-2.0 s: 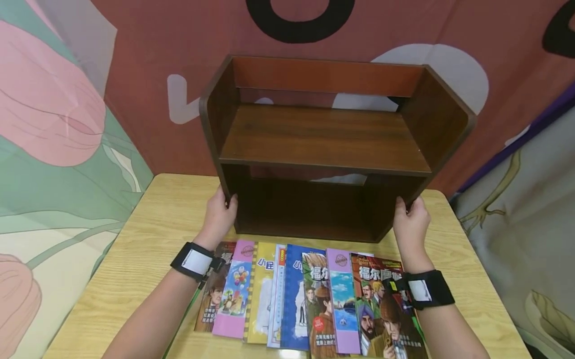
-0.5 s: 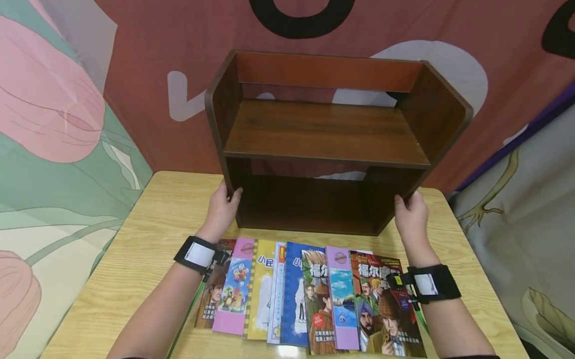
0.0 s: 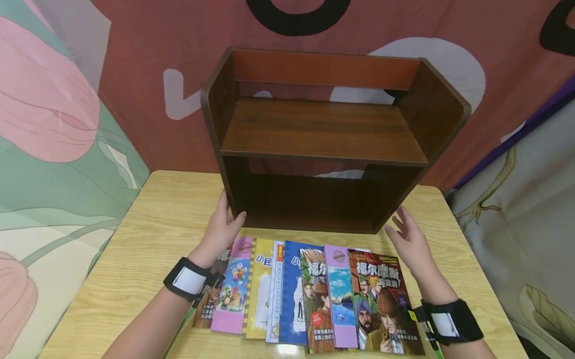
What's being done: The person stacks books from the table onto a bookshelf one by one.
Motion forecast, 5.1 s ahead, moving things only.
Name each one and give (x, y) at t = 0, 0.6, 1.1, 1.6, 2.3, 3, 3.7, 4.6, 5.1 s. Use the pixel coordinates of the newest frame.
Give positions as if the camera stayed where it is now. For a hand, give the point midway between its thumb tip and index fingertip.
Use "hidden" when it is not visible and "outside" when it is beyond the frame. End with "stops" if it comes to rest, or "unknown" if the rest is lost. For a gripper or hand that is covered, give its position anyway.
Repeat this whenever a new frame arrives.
red Sherlock Holmes comic book: (385, 300) (385, 300) (377, 299) (375, 295) (356, 277) (339, 272) (328, 261) (335, 161) (328, 157)
left hand: (240, 197) (275, 254) (288, 265) (300, 267) (325, 272) (319, 277) (313, 260) (318, 166) (316, 165)
right hand: (396, 214) (374, 296) (364, 305) (362, 303) (359, 287) (343, 285) (360, 268) (368, 166) (350, 170)

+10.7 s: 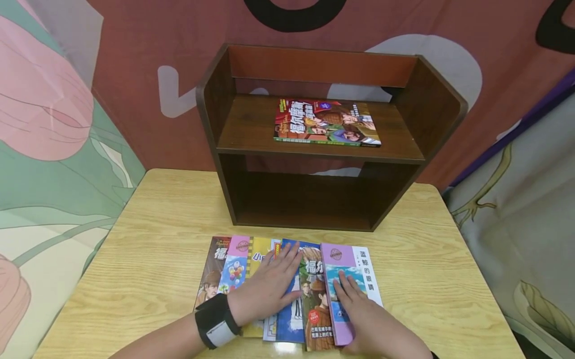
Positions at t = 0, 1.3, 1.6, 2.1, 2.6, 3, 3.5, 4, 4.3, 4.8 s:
lilac book with a blue sea picture: (351, 293) (341, 298) (335, 288) (323, 266) (315, 260) (312, 257) (310, 237) (309, 219) stops
left hand: (306, 273) (316, 275) (313, 269) (303, 263) (298, 262) (295, 259) (295, 236) (294, 217) (295, 224) (294, 229)
right hand: (334, 314) (343, 331) (352, 315) (362, 281) (348, 271) (345, 265) (338, 239) (335, 222) (333, 225) (325, 233)

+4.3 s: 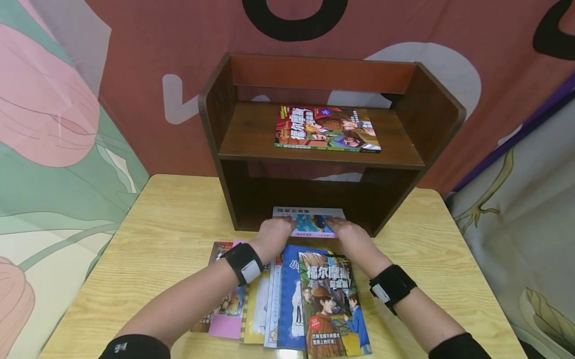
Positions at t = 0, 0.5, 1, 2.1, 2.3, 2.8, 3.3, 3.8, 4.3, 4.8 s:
lilac book with a blue sea picture: (309, 222) (308, 223) (307, 220) (308, 203) stops
left hand: (296, 228) (295, 234) (295, 232) (298, 214) (299, 212) (299, 212) (294, 212) (294, 219) (303, 247) (304, 292)
right hand: (334, 230) (326, 238) (326, 235) (325, 215) (325, 214) (323, 213) (325, 214) (324, 230) (324, 252) (323, 292)

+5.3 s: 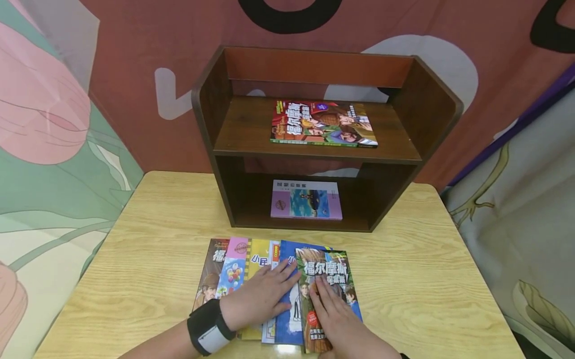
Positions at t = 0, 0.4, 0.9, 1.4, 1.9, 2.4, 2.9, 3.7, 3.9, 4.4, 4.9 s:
green-brown Sherlock Holmes comic book: (329, 298) (330, 298) (332, 295) (335, 288) (330, 275) (317, 262) (310, 256) (312, 247) (312, 240) (310, 213) (308, 206)
left hand: (301, 291) (301, 287) (306, 269) (311, 267) (306, 263) (294, 261) (297, 259) (299, 249) (299, 240) (299, 213) (296, 210)
right hand: (311, 324) (314, 317) (322, 320) (336, 312) (353, 291) (346, 279) (330, 269) (337, 254) (335, 245) (331, 217) (325, 212)

